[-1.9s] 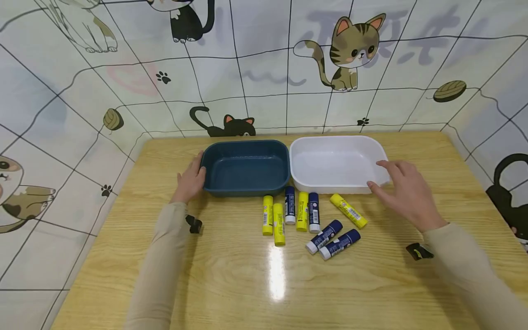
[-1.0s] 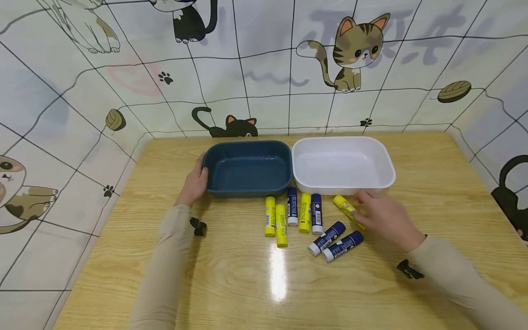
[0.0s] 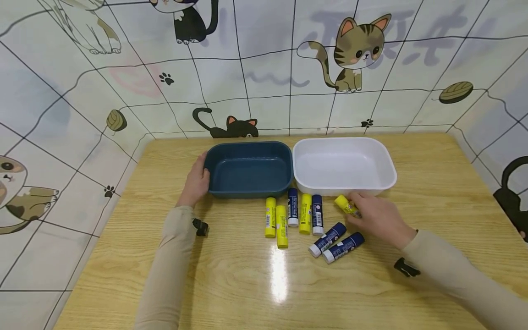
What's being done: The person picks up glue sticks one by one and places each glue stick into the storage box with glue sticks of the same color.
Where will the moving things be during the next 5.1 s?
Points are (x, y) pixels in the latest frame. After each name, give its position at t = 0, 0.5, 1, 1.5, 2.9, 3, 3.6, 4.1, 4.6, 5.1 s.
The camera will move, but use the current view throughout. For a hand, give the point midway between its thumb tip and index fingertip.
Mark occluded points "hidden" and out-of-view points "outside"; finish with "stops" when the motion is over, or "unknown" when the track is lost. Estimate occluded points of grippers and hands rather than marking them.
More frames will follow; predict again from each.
yellow glue stick: (350, 210) (353, 204) (362, 191) (367, 172) (361, 171) (361, 172) (362, 171) (368, 168) stops
right hand: (351, 209) (355, 204) (362, 187) (367, 169) (361, 167) (362, 167) (361, 162) (360, 170) (364, 184) (357, 213)

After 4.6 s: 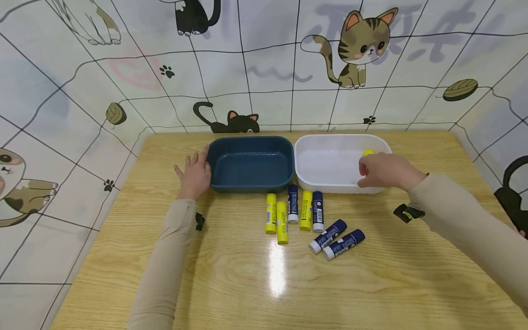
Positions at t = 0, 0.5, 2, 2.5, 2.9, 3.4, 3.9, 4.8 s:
dark blue glue stick: (344, 244) (344, 244) (339, 248) (338, 249) (328, 243) (315, 231) (296, 217) (275, 180)
right hand: (366, 182) (359, 211) (343, 246) (341, 245) (332, 240) (319, 229) (302, 213) (279, 178)

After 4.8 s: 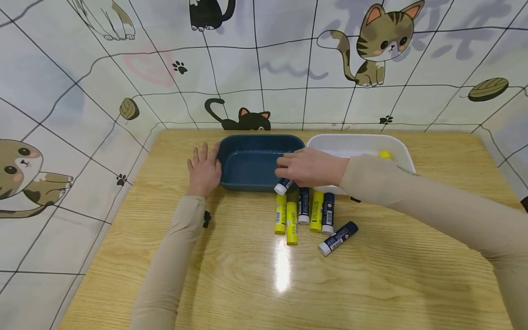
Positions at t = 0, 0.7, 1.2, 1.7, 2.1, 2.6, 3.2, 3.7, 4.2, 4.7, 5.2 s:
dark blue glue stick: (287, 181) (278, 172) hidden hidden hidden (289, 172) stops
right hand: (291, 178) (278, 171) (282, 177) (280, 173) (284, 180) (296, 196) (316, 209) (332, 223) (339, 237) stops

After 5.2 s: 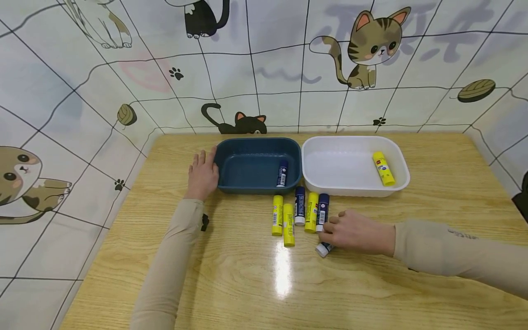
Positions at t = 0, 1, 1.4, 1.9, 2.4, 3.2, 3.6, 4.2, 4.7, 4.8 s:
dark blue glue stick: (330, 242) (306, 210) (290, 190) (275, 173) (272, 170) hidden hidden (273, 175) stops
right hand: (332, 240) (314, 201) (295, 185) (276, 169) (272, 168) (265, 179) (267, 180) (274, 169) (274, 171) (276, 174)

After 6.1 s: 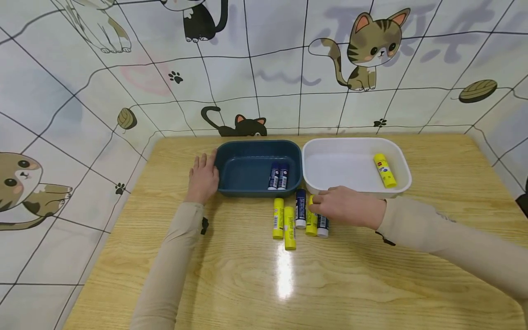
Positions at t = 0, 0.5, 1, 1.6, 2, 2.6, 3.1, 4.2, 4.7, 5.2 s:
dark blue glue stick: (323, 222) (323, 220) (327, 222) (327, 222) (327, 218) (319, 211) (301, 193) (270, 173) (266, 179) (263, 182)
right hand: (324, 214) (327, 217) (329, 219) (329, 221) (331, 216) (324, 205) (308, 190) (272, 166) (267, 175) (264, 180)

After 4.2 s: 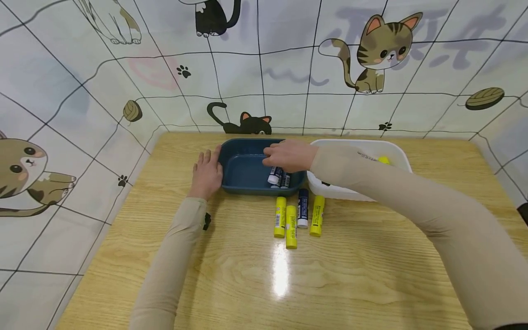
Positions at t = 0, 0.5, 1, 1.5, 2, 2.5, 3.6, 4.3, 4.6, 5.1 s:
dark blue glue stick: (277, 171) (272, 176) stops
right hand: (278, 165) (272, 174) (268, 179) (268, 175) (271, 167) (272, 160) (289, 171) (303, 191) (311, 198) (320, 213)

